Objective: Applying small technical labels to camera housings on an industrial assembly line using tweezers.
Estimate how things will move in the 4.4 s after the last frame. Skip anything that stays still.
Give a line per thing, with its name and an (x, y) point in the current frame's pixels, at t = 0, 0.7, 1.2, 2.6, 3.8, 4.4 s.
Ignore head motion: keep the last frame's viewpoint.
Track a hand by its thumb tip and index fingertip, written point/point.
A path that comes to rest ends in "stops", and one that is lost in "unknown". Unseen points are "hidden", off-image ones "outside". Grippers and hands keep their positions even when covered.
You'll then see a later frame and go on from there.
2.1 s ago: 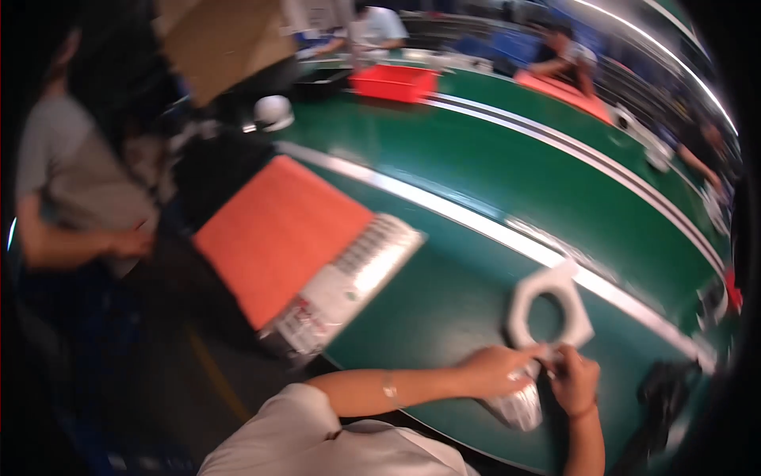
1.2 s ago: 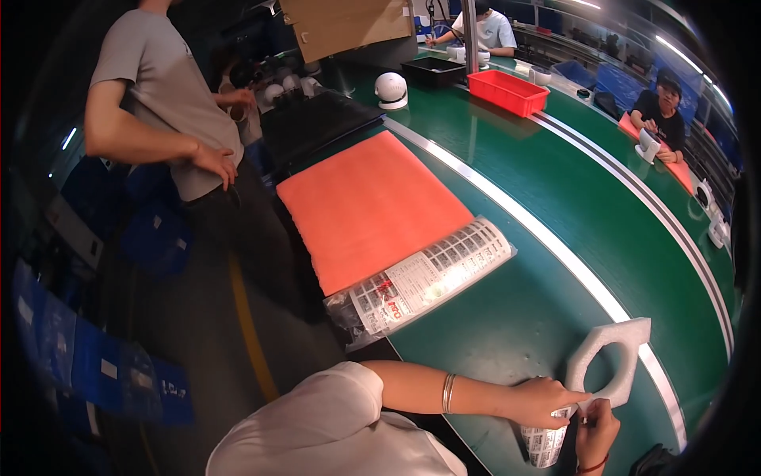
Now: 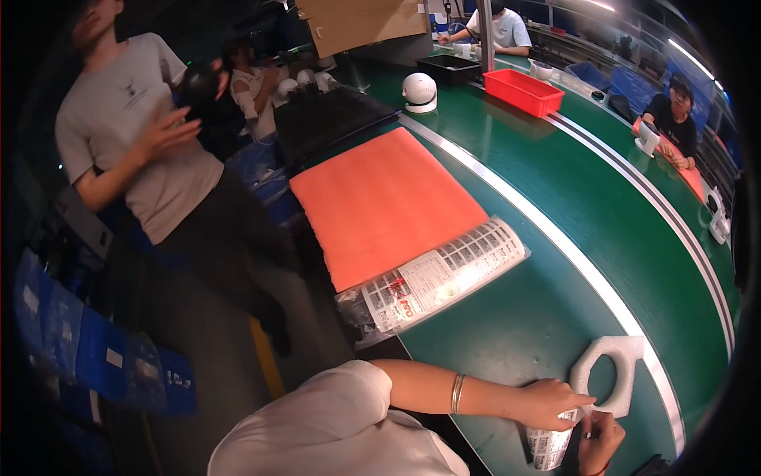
sheet of small labels: (549, 444) (546, 445) (568, 413) (566, 409) (555, 414) (544, 422)
black tweezers: hidden hidden hidden (573, 451) outside (607, 475)
black camera housing: (200, 88) (200, 88) (200, 88) (200, 88) (200, 88) (631, 426)
left hand: (563, 424)/(588, 398) (567, 426)/(591, 399) (580, 389)/(600, 359) (560, 405)/(572, 385) (564, 407)/(567, 395) (553, 416)/(558, 401)
right hand: (589, 416)/(593, 414) (583, 420)/(592, 420) (596, 414)/(603, 408) (578, 427)/(592, 420) outside (595, 462)/(615, 456)

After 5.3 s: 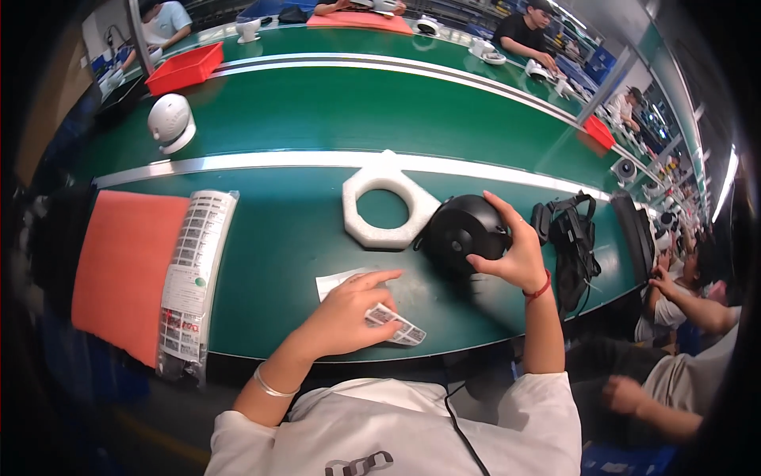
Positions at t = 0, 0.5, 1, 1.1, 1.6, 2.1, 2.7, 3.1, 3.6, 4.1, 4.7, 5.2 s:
sheet of small labels: (383, 317) (363, 316) (345, 292) (341, 282) (333, 271) (342, 286) (345, 295) (340, 290) (347, 300) (325, 278) (315, 275) (319, 269)
black tweezers: (450, 176) (407, 124) (397, 111) (408, 134) (464, 274) (444, 316) (460, 297) (467, 288) (456, 288) (423, 324) (425, 317) (424, 312)
black camera housing: (465, 236) (411, 188) (389, 181) (382, 180) stops
left hand: (396, 329)/(387, 317) (374, 318)/(368, 311) (355, 298)/(351, 288) (348, 292)/(344, 281) (345, 294)/(345, 286) (357, 321)/(355, 307) (355, 311)/(355, 304) (350, 305)/(350, 299) (345, 307)/(342, 296) (344, 314)/(341, 281) (347, 314)/(320, 252) (355, 314)/(326, 254)
right hand: (471, 258)/(487, 191) (401, 157)/(408, 159) (373, 121)/(398, 112) (409, 116)/(426, 116) (437, 282)/(442, 270) (394, 300)/(402, 282) (389, 306)/(400, 299) (449, 282)/(447, 285) (440, 301)/(437, 281) (395, 324)/(388, 313) (402, 321)/(396, 310) (402, 315)/(392, 304)

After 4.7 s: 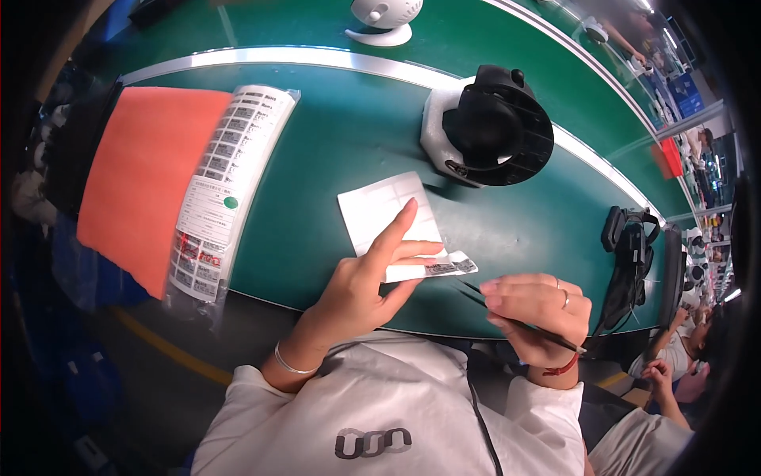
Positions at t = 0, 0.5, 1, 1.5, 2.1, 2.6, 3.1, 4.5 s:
sheet of small labels: (392, 223) (399, 215) (403, 208) (408, 230) stops
black tweezers: (521, 319) (517, 308) (527, 284) (517, 244) (509, 239) (510, 212) (492, 243) hidden
white camera housing: (385, 14) (385, 14) (385, 14) (385, 14) (385, 14) (385, 14) (385, 14) (556, 73)
left hand: (416, 276)/(413, 198) (426, 278)/(418, 201) (422, 275)/(411, 211) (421, 298)/(424, 249) (421, 301)/(423, 252) (422, 300)/(423, 252) (423, 300)/(425, 250) (415, 282)/(414, 244)
right hand: (489, 311)/(495, 303) (486, 299)/(486, 290) (510, 277)/(511, 266) (511, 240)/(508, 227) (508, 230)/(504, 213) (515, 222)/(513, 204) (489, 223)/(485, 199) (549, 112)/(542, 94)

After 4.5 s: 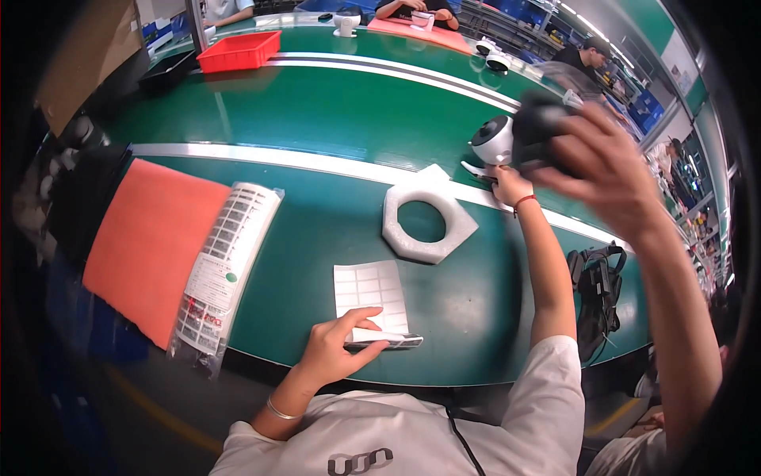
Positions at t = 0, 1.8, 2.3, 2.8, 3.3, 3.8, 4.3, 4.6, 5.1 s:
sheet of small labels: (373, 301) (382, 319) (377, 305) (393, 310) (400, 310) (388, 302) (382, 317) (377, 336) (380, 315)
black tweezers: hidden (463, 362) (460, 347) (472, 308) (480, 306) (474, 330) (463, 329) (445, 357) (500, 313)
white camera housing: (495, 148) (440, 208) stops
left hand: (382, 343)/(377, 310) (387, 360)/(364, 292) (379, 352)/(371, 313) (382, 346)/(385, 321) (378, 341)/(380, 315) (372, 335)/(374, 319) (382, 340)/(370, 315) (379, 346)/(369, 327) (375, 318)/(361, 299)
right hand: (495, 183)/(487, 168) (413, 354)/(424, 325) (422, 350)/(423, 337) (424, 343)/(420, 321) (434, 327)/(425, 305) (425, 349)/(424, 310) (417, 343)/(414, 325) (411, 341)/(412, 336) (484, 300)/(473, 304)

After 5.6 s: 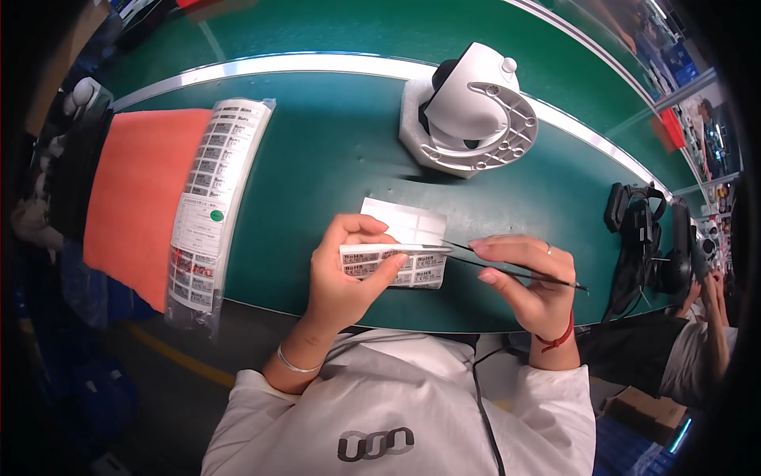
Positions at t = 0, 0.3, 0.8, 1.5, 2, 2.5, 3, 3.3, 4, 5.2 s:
sheet of small labels: (404, 248) (410, 257) (418, 279) (419, 277) (413, 273) (409, 255) (402, 246) stops
black tweezers: (516, 268) (523, 262) (522, 258) (549, 261) (478, 279) (533, 268) (507, 289) (528, 275) (482, 234) (470, 217)
left hand: (400, 257)/(379, 230) (404, 267)/(389, 242) (400, 277)/(395, 264) (405, 277)/(384, 259) (410, 279)/(397, 256) (402, 257)/(387, 237) (407, 264)/(398, 248) (402, 273)/(398, 256) (409, 289)/(406, 276) (413, 289)/(410, 275)
right hand: (479, 275)/(482, 255) (486, 271)/(482, 260) (488, 266)/(482, 259) (513, 270)/(507, 253) (444, 276)/(446, 269) (498, 280)/(508, 255) (474, 283)/(479, 271) (497, 268)/(503, 256) (473, 218)/(470, 191) (457, 201)/(465, 185)

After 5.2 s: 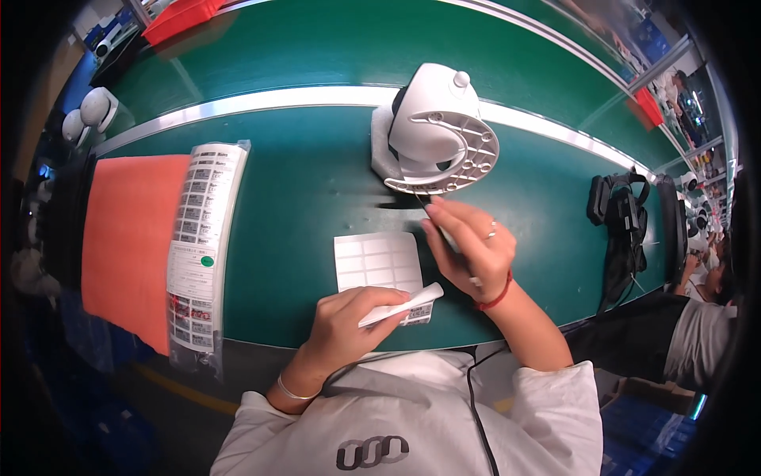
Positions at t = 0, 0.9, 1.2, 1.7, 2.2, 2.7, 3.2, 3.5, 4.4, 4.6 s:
sheet of small labels: (384, 276) (389, 268) (391, 267) (382, 273) (378, 266) (374, 267) (387, 239) (377, 238) (379, 240) (382, 244)
black tweezers: (447, 238) (453, 48) (454, 69) (515, 154) (498, 152) (487, 226) (411, 282) (403, 284) (420, 268) (421, 278)
white camera housing: (441, 129) (479, 25) (471, 39) (504, 49) stops
left hand: (402, 312)/(397, 300) (420, 297)/(414, 284) (419, 295)/(413, 281) (403, 302)/(394, 291) (386, 293)/(377, 282) (381, 299)/(363, 277) (383, 318)/(353, 274) (376, 298)/(363, 284) (375, 296)/(354, 278) (372, 298)/(349, 279)
right hand: (434, 223)/(439, 208) (466, 55)/(473, 50) (457, 76)/(467, 67) (497, 138)/(505, 144) (483, 142)/(489, 148) (472, 202)/(478, 203) (411, 307)/(401, 280) (410, 303)/(403, 280) (417, 304)/(402, 271) (419, 311)/(405, 277)

